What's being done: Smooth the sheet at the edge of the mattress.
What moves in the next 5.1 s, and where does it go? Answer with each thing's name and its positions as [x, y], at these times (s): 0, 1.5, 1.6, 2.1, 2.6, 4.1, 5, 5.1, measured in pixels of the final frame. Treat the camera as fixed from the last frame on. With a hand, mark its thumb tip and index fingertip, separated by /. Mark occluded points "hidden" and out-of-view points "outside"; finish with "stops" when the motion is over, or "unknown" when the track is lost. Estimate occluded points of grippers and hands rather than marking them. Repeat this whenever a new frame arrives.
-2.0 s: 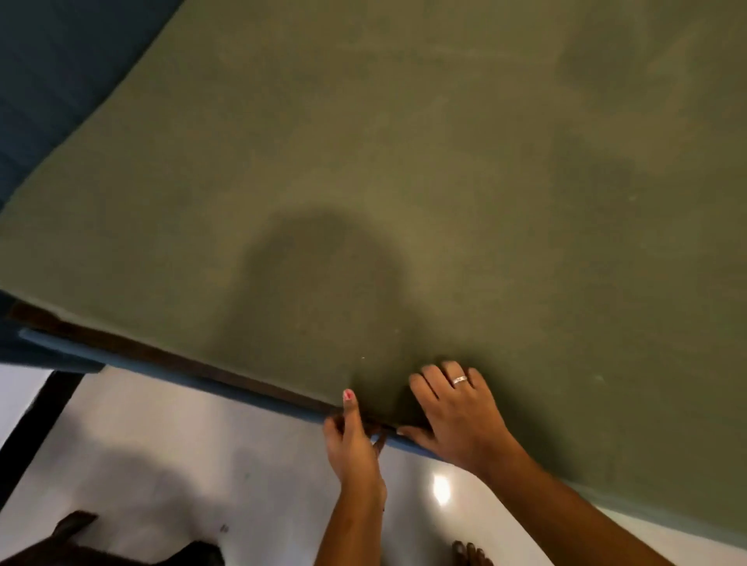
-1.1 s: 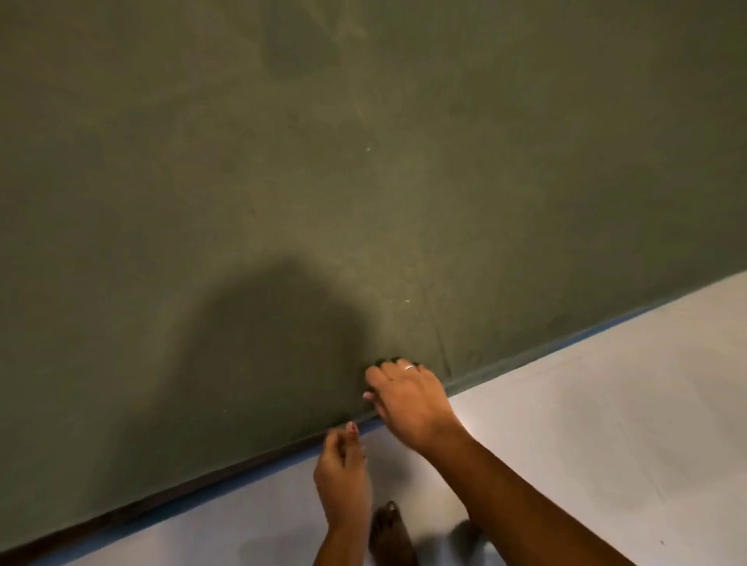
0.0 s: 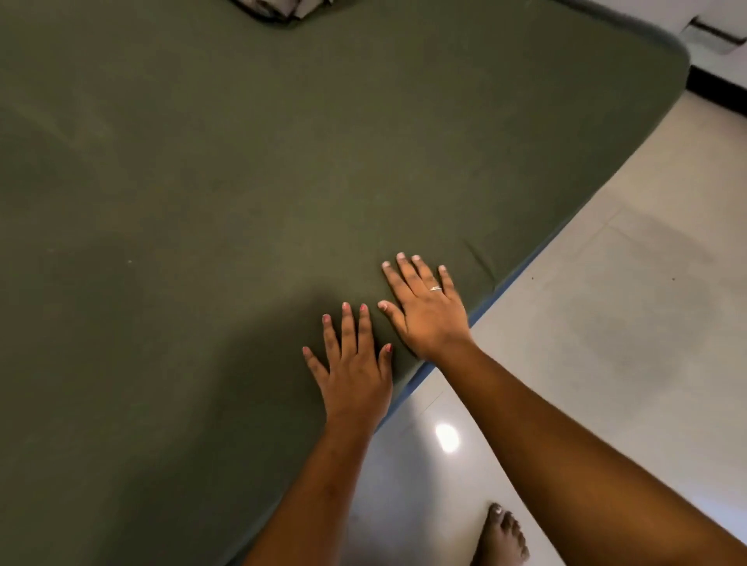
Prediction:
olive green bed sheet: [233, 198] [405, 43] [412, 37] [436, 22] outside [487, 13] [486, 12] [493, 13]
left hand: [389, 346]/[364, 314] [579, 110]/[564, 86] [581, 101]/[565, 76] [601, 71]/[576, 50] [629, 40]/[588, 21] [626, 69]/[601, 80] [637, 89]/[607, 97] [635, 89]/[609, 97]
right hand: [383, 296]/[389, 260] [595, 59]/[604, 37] [575, 70]/[576, 47] [644, 31]/[628, 65] [622, 65]/[614, 78] [627, 102]/[626, 99] [649, 107]/[628, 130] [650, 122]/[639, 120]

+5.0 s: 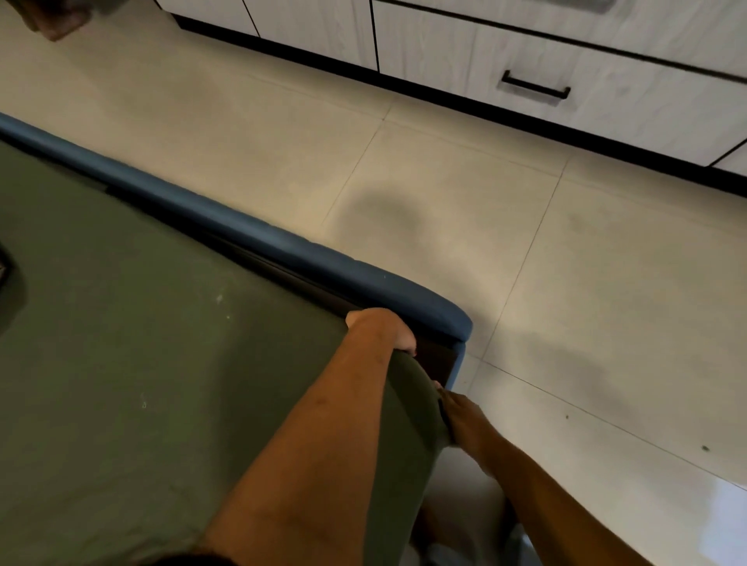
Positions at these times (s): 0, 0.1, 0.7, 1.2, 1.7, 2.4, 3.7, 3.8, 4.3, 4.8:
olive green bed sheet: [140, 373] [149, 374] [167, 377] [156, 381] [56, 415] outside outside outside outside outside
left hand: [412, 353]/[390, 340] [409, 354]/[391, 345] [420, 356]/[406, 351] [433, 340]/[425, 350] [259, 307]/[229, 284] [231, 282]/[193, 272] [107, 204]/[113, 217] [106, 207]/[118, 221] [39, 157]/[41, 187] outside/[18, 157]
right hand: [434, 381]/[423, 399] [441, 400]/[427, 401] [448, 370]/[425, 402] [431, 379]/[431, 375] [328, 326]/[352, 314] [213, 274]/[223, 259] [79, 190]/[102, 186] [80, 186]/[103, 188] outside/[29, 154] outside/[11, 130]

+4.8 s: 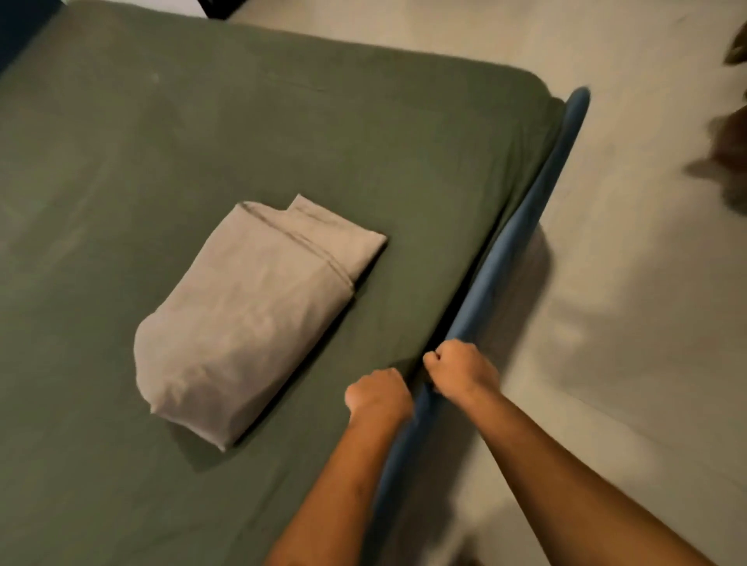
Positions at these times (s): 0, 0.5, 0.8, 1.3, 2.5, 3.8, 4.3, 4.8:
olive green bed sheet: [210, 187] [269, 120] [296, 126] [331, 117] [356, 82] [355, 64] [350, 65] [345, 65]
left hand: [396, 393]/[389, 398] [477, 253]/[461, 249] [494, 210]/[485, 214] [522, 172]/[511, 185] [536, 99]/[522, 108] [537, 76]/[522, 89] unknown
right hand: [431, 353]/[440, 364] [514, 194]/[520, 178] [530, 169]/[544, 132] [522, 164]/[530, 132] [551, 113]/[541, 125] [535, 112]/[532, 100] unknown

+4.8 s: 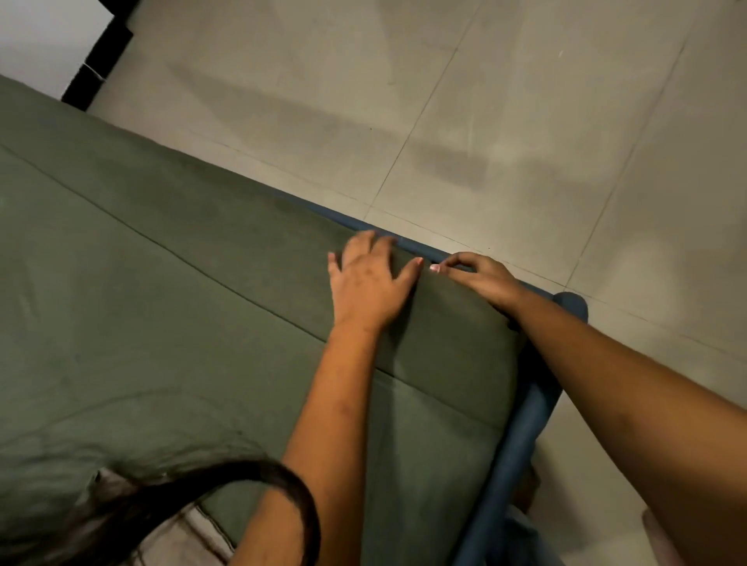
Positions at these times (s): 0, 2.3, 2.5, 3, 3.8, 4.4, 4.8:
olive green bed sheet: [187, 315] [2, 324] outside outside outside outside outside
left hand: [413, 255]/[392, 234] [275, 333]/[254, 335] [263, 276]/[240, 296] [302, 209]/[270, 211] [64, 398]/[26, 416] [31, 323]/[8, 345] [46, 324]/[30, 345]
right hand: [431, 268]/[435, 272] [193, 288]/[164, 273] [211, 267]/[197, 264] [222, 238]/[211, 250] [36, 379]/[6, 388] [20, 257]/[5, 244] [16, 316]/outside

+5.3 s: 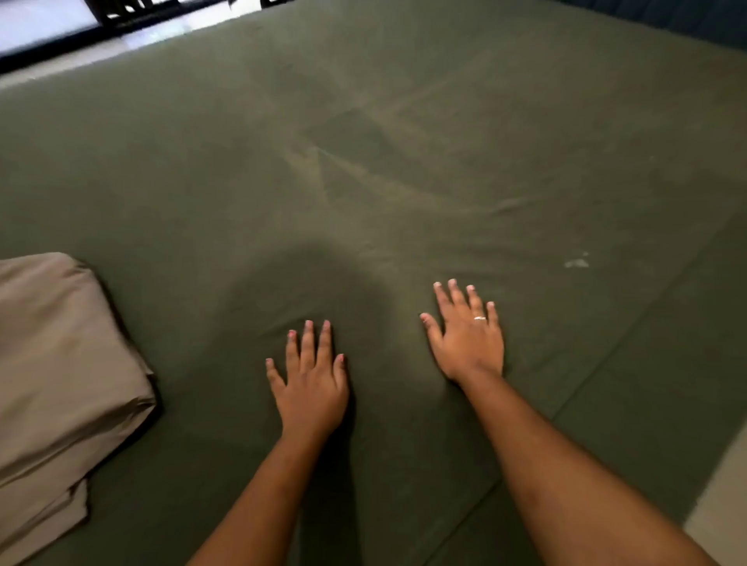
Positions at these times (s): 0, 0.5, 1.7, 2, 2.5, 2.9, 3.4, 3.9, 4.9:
olive green bed sheet: [385, 228] [432, 207] [552, 176] [534, 198] [447, 300] [384, 383] [321, 430] [281, 455] [346, 188]
left hand: [338, 352]/[322, 321] [444, 281]/[431, 252] [642, 269]/[626, 237] [684, 316]/[662, 277] outside/[640, 500] outside outside outside unknown
right hand: [424, 316]/[438, 284] [509, 251]/[534, 221] [672, 237]/[694, 220] [720, 272]/outside [664, 457]/[714, 460] outside outside outside unknown

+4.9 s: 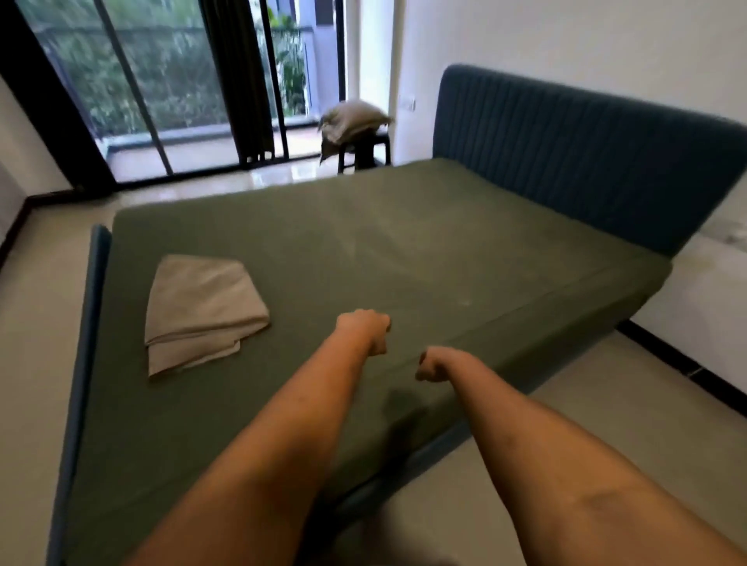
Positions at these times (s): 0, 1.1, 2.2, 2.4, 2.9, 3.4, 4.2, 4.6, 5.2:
olive green bed sheet: [362, 263] [362, 263] [362, 263] [362, 263] [565, 231] [562, 228] [333, 298] stops
left hand: [384, 345]/[385, 323] [601, 288]/[595, 259] [589, 277]/[593, 263] [607, 278]/[610, 267] [655, 273]/[653, 263] [656, 273]/[658, 262] [611, 252]/[606, 239] [578, 198]/[566, 183] [626, 84]/[567, 78]
right hand: [416, 377]/[423, 378] [621, 297]/[611, 278] [604, 281]/[616, 284] [616, 284]/[630, 292] [657, 282]/[641, 290] [650, 290]/[634, 287] [661, 270]/[662, 273] [596, 221]/[596, 220] [601, 105]/[598, 98]

